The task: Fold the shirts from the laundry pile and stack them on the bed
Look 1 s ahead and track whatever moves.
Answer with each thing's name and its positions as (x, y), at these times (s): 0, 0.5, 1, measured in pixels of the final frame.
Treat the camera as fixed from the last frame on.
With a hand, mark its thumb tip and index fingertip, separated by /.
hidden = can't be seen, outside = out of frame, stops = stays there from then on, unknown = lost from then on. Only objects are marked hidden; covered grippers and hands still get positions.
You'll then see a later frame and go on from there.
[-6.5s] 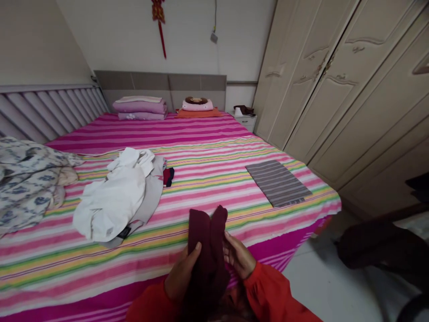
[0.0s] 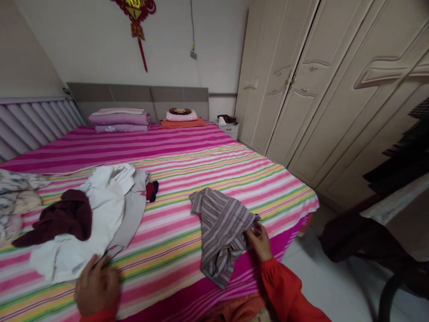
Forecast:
gray striped shirt: (223, 231) (219, 234) (204, 227)
left hand: (118, 266)/(113, 255) (207, 255)/(205, 253) (158, 220)/(160, 219)
right hand: (245, 227)/(250, 223) (242, 230)/(238, 228) (241, 219)/(235, 217)

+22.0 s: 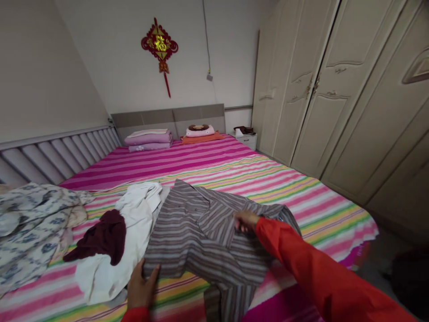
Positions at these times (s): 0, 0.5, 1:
left hand: (158, 264)/(148, 258) (159, 252)/(151, 255) (139, 261)/(141, 263)
right hand: (233, 209)/(235, 215) (276, 245)/(281, 248) (247, 257)/(256, 275)

